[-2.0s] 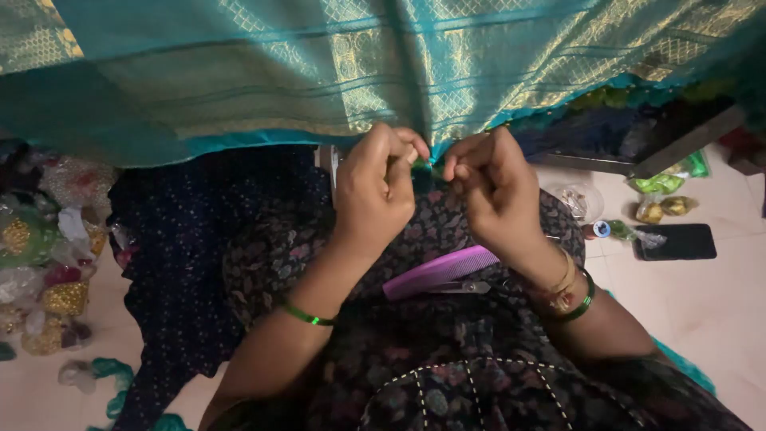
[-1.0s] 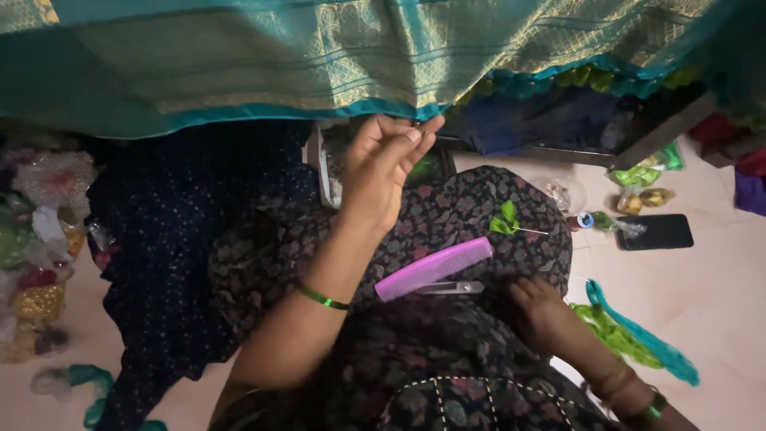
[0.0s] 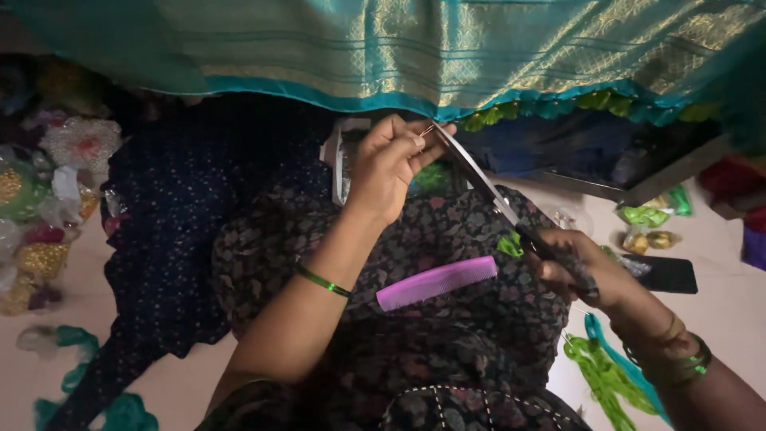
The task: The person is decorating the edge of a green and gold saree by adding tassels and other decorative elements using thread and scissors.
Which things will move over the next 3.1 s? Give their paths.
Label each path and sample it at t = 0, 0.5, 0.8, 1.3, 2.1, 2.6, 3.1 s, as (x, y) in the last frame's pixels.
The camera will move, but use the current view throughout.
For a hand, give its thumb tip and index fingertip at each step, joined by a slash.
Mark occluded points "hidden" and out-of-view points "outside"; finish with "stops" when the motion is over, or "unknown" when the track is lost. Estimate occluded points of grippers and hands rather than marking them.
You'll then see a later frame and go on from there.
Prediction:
teal and gold saree: (401, 50) (405, 54) (411, 52) (408, 53) (406, 55) (406, 55) (430, 49)
black-handled scissors: (503, 208) (548, 200) (552, 174) (520, 151) (514, 173) (448, 298) (451, 303)
small teal thread bunch with needle: hidden hidden hidden hidden (363, 135) (414, 176) (461, 162)
left hand: (416, 137)/(407, 143) (442, 122)/(448, 118) (437, 131)/(446, 132) (433, 141)/(445, 146) (415, 148)/(419, 147) (403, 153)/(417, 157) (438, 156)/(431, 127)
right hand: (544, 275)/(541, 273) (568, 267)/(597, 253) (565, 246)/(598, 218) (537, 220)/(573, 179) (537, 229)/(549, 199) (487, 298)/(477, 287) (476, 163)/(476, 156)

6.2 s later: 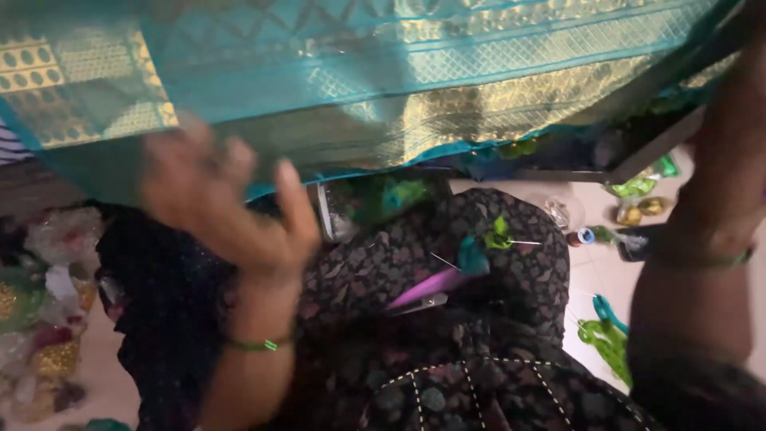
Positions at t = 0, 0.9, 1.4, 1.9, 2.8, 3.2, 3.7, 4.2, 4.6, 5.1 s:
teal and gold saree: (401, 86) (352, 116) (352, 116) (352, 116) (352, 116) (352, 116) (352, 116) (361, 102) (357, 112) (353, 116)
small teal thread bunch with needle: (472, 255) (468, 231) hidden hidden hidden (391, 282) (409, 264) hidden hidden hidden
left hand: (287, 159)/(241, 137) (393, 267)/(394, 262) (395, 268)/(391, 264) (322, 195)/(321, 187) (308, 218)/(312, 215) (434, 250)/(438, 240) (443, 256)/(440, 250) (424, 165)/(427, 159) (435, 194)/(431, 180) (429, 201)/(422, 182)
right hand: (754, 68)/(726, 59) (459, 262)/(455, 248) (460, 241)/(452, 237) (514, 234)/(510, 228) (480, 253)/(480, 244) (446, 249)/(442, 245) (482, 200)/(481, 199) (466, 200)/(464, 190) (462, 201)/(453, 193) (466, 202)/(454, 189)

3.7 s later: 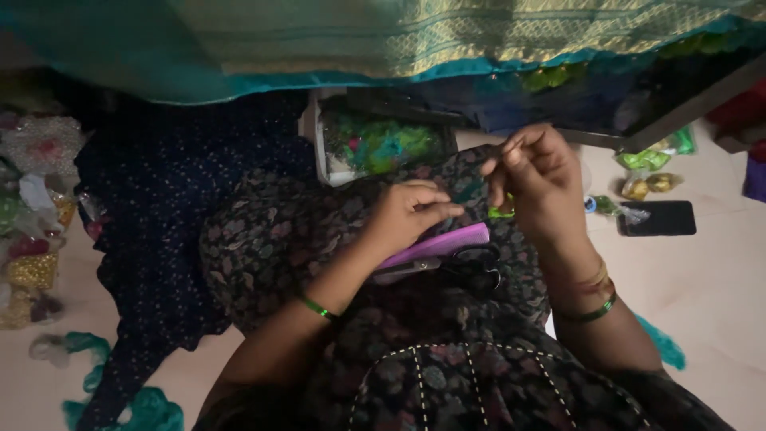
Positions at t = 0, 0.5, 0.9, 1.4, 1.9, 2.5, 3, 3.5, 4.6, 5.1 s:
teal and gold saree: (377, 42) (384, 32) (381, 40) (376, 44) (374, 45) (372, 44) (378, 26) (386, 29) stops
small teal thread bunch with needle: (467, 192) hidden hidden hidden hidden hidden hidden (460, 163) hidden (472, 134)
left hand: (456, 213)/(453, 207) (451, 108)/(454, 103) (464, 139)/(460, 123) (457, 146)/(451, 124) (456, 145)/(450, 125) (455, 140)/(456, 139) (460, 137)/(469, 136) (457, 126)/(464, 116) (467, 139)/(472, 130) (459, 139)/(476, 142)
right hand: (512, 152)/(511, 151) (491, 154)/(489, 142) (486, 154)/(477, 145) (491, 156)/(480, 140) (488, 150)/(477, 141) (478, 155)/(470, 147) (481, 168)/(494, 159) (482, 133)/(491, 124) (555, 129)/(576, 115) (485, 206)/(473, 195)

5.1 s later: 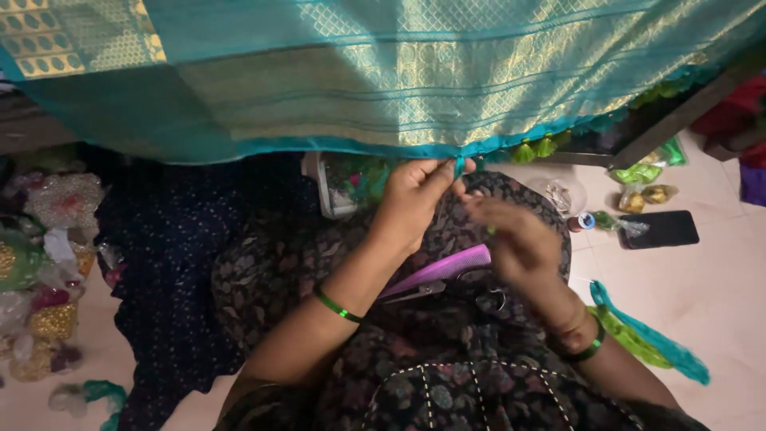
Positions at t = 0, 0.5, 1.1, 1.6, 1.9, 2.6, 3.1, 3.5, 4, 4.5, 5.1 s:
pink comb: (437, 269) (437, 269) (437, 269) (437, 269) (437, 269) (437, 269) (432, 270) (437, 265) (527, 190) (542, 169) (458, 258)
left hand: (454, 166)/(471, 168) (434, 163)/(425, 149) (452, 170)/(446, 165) (454, 153)/(456, 146) (450, 166)/(444, 159) (462, 155)/(461, 159) (462, 142)/(462, 131) (459, 144)/(461, 139) (457, 146)/(463, 153) (459, 148)/(458, 155) (454, 142)/(457, 150)
right hand: (483, 228)/(471, 217) (458, 148)/(448, 160) (465, 153)/(456, 157) (482, 158)/(470, 164) (482, 154)/(483, 171) (471, 166)/(453, 169) (440, 278)/(426, 268) (445, 270)/(433, 265) (508, 196)/(490, 182) (522, 175)/(498, 160) (465, 262)/(441, 247)

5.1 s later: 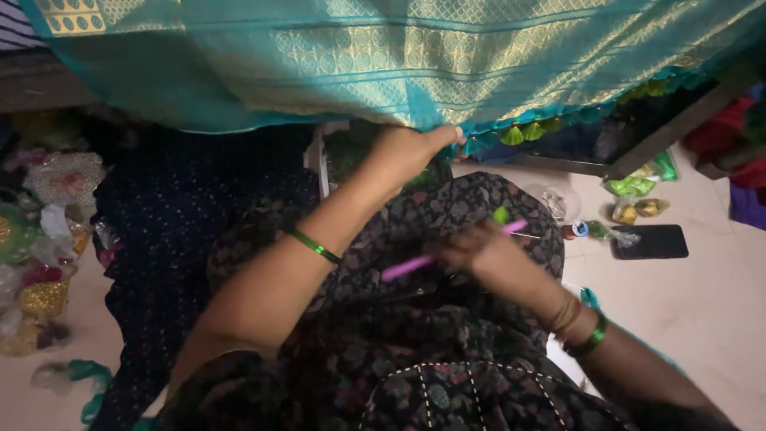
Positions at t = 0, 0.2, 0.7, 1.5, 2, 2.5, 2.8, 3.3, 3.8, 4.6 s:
pink comb: (455, 250) (417, 259) stops
small teal thread bunch with needle: (450, 152) hidden hidden hidden hidden hidden (463, 160) (467, 158) hidden hidden
left hand: (456, 133)/(458, 142) (454, 143)/(458, 146) (450, 152)/(434, 150) (474, 150)/(471, 160) (472, 149)/(461, 167) (462, 145)/(473, 149) (458, 143)/(469, 148) (457, 144)/(469, 150) (459, 147)/(470, 154) (471, 158)/(464, 164)
right hand: (461, 256)/(438, 240) (453, 226)/(452, 208) (460, 142)/(451, 144) (464, 30)/(473, 19) (478, 133)/(489, 133) (488, 211)/(488, 213) (606, 198)/(589, 194) (612, 174)/(618, 169) (472, 216)/(467, 170) (501, 142)/(505, 137)

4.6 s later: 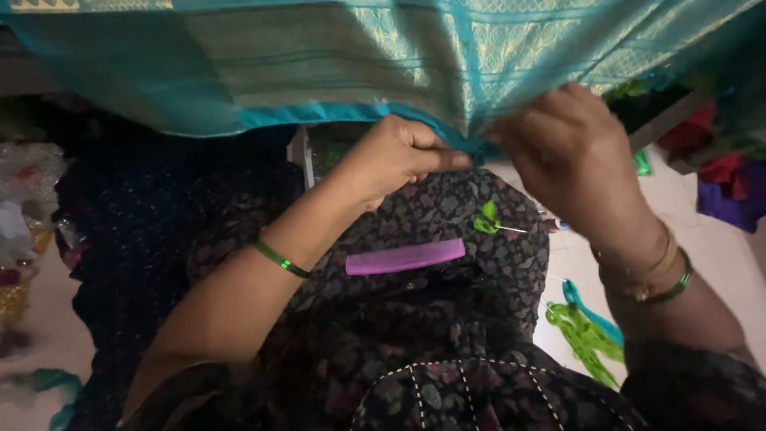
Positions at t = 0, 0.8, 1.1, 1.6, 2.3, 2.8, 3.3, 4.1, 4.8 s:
teal and gold saree: (389, 57) (376, 41) (389, 54) (382, 52) (382, 52) (396, 48) (394, 44) (385, 48) (378, 44)
left hand: (465, 158)/(457, 163) (423, 137)/(421, 127) (434, 148)/(432, 145) (436, 153)/(436, 150) (434, 154)/(438, 151) (436, 153)/(430, 149) (439, 150)/(439, 144) (439, 153)/(431, 146) (438, 158)/(436, 149)
right hand: (496, 143)/(500, 138) (430, 111)/(434, 102) (439, 117)/(435, 106) (486, 170)/(458, 160) (442, 152)/(444, 130) (448, 145)/(425, 131) (459, 132)/(460, 121) (451, 140)/(449, 143) (457, 155)/(458, 147)

